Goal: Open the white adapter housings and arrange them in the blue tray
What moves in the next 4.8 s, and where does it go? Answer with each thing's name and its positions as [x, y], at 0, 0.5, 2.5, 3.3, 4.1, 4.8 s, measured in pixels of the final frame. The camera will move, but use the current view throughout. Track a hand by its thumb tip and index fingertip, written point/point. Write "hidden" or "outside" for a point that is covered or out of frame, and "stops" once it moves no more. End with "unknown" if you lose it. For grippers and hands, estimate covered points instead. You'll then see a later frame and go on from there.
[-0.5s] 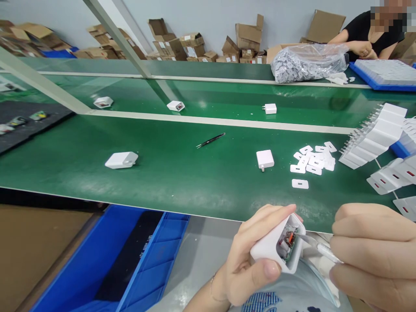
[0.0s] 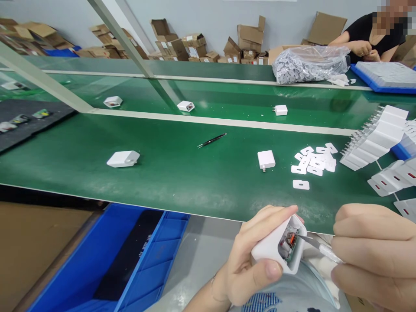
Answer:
silver craft knife: hidden [326, 251] [340, 260] [350, 266] [360, 233] [366, 215]
white adapter housing: [280, 244] [281, 246] [285, 262] [290, 261] [276, 238] [278, 232]
left hand: [286, 280]/[303, 212] [286, 279]/[303, 212] [276, 279]/[298, 242] [284, 280]/[305, 248] [299, 286]/[289, 217] [295, 258]/[283, 209]

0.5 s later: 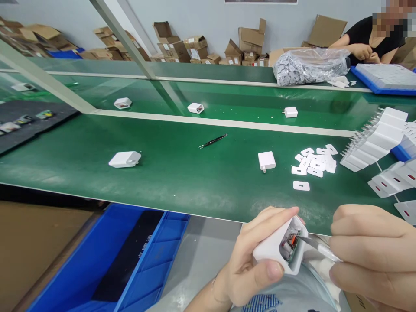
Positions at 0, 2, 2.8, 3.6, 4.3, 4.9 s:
silver craft knife: [326, 251] [340, 260] [350, 266] [359, 233] [365, 216] [332, 207]
white adapter housing: [281, 245] [285, 261] [291, 261] [277, 238] [278, 232] [248, 188]
left hand: [286, 279]/[303, 213] [276, 279]/[299, 242] [284, 280]/[305, 248] [299, 286]/[289, 218] [296, 259]/[283, 210] [253, 193]/[247, 177]
right hand: [347, 301]/[324, 300] [353, 293]/[350, 307] outside [356, 245]/[330, 252] [360, 217]/[342, 235] [345, 198]/[333, 191]

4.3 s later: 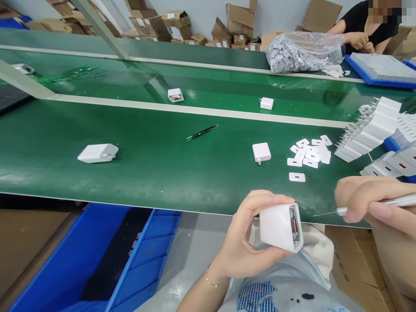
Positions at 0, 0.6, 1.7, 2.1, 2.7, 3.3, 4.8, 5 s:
silver craft knife: [370, 206] [326, 196] hidden [313, 176] stops
white adapter housing: [281, 228] [242, 182] hidden hidden [226, 166] stops
white adapter housing: [266, 103] [266, 103] [308, 92] [337, 43] [274, 169] [264, 178] [276, 175] [276, 175]
white adapter housing: hidden hidden [396, 98] outside [375, 104] [275, 172] [289, 153] [290, 159]
white slotted cover plate: [297, 177] [297, 177] [297, 177] [297, 177] [297, 177] [297, 177] [291, 191] [294, 195]
left hand: [297, 251]/[284, 203] [248, 186]/[241, 169] [308, 107]/[306, 103] [324, 82]/[327, 62] [273, 184]/[283, 162] [267, 189]/[268, 168] [288, 194]/[287, 185] [281, 192]/[288, 195]
right hand: [366, 207]/[347, 226] [340, 188]/[327, 181] [388, 88]/[391, 84] [406, 82]/outside unknown

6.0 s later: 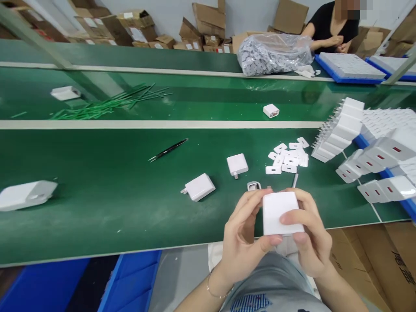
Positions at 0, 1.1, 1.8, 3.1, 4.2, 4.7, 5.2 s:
white adapter housing: [282, 213] outside [404, 209] stops
white adapter housing: [271, 110] hidden [223, 196] [240, 230] [230, 230] [214, 244] [219, 262]
white slotted cover plate: [284, 234] [398, 189] hidden hidden hidden hidden hidden
white slotted cover plate: hidden hidden hidden hidden [283, 167] [231, 232] [241, 247]
left hand: [281, 242]/[271, 193] [300, 119]/[301, 114] [238, 199]/[235, 172] [248, 231]/[232, 191] [246, 226]/[242, 207] [241, 237]/[225, 217] [243, 272]/[243, 261]
right hand: [297, 234]/[276, 223] [398, 192]/[412, 180] [285, 172]/[282, 174] [263, 230]/[246, 211] [286, 172]/[282, 172] [244, 235]/[224, 242] [259, 255]/[231, 252]

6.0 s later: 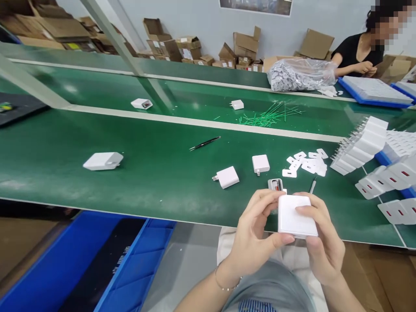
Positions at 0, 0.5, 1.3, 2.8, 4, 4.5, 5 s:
white adapter housing: [296, 215] [306, 210] [326, 220] [313, 210] outside outside outside
white adapter housing: [237, 104] [237, 104] [237, 104] [237, 104] [237, 104] [324, 106] [319, 98]
white slotted cover plate: [298, 235] [315, 225] [343, 237] [321, 211] outside outside outside
left hand: [295, 240]/[288, 196] [314, 223]/[307, 193] [341, 236]/[333, 196] [321, 205]/[314, 198] [327, 151]/[320, 144] [320, 114]/[317, 108] [314, 109]/[312, 106]
right hand: [310, 235]/[295, 214] [320, 224]/[313, 215] [351, 240]/[339, 221] [338, 209]/[321, 195] outside unknown

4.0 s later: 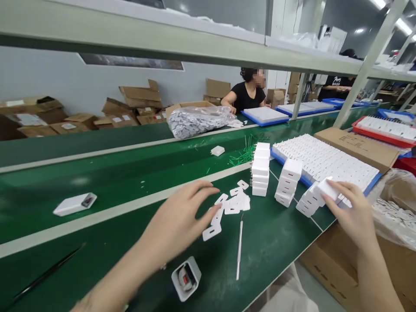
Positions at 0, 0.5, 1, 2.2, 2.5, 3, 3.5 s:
white adapter housing: [218, 151] [228, 145] [209, 147] outside outside outside outside
white slotted cover plate: [343, 201] [336, 195] [329, 189] hidden hidden hidden hidden
white slotted cover plate: hidden hidden hidden [225, 216] outside outside outside
left hand: [222, 202]/[220, 192] [232, 148]/[228, 144] [213, 153]/[213, 150] outside outside outside outside

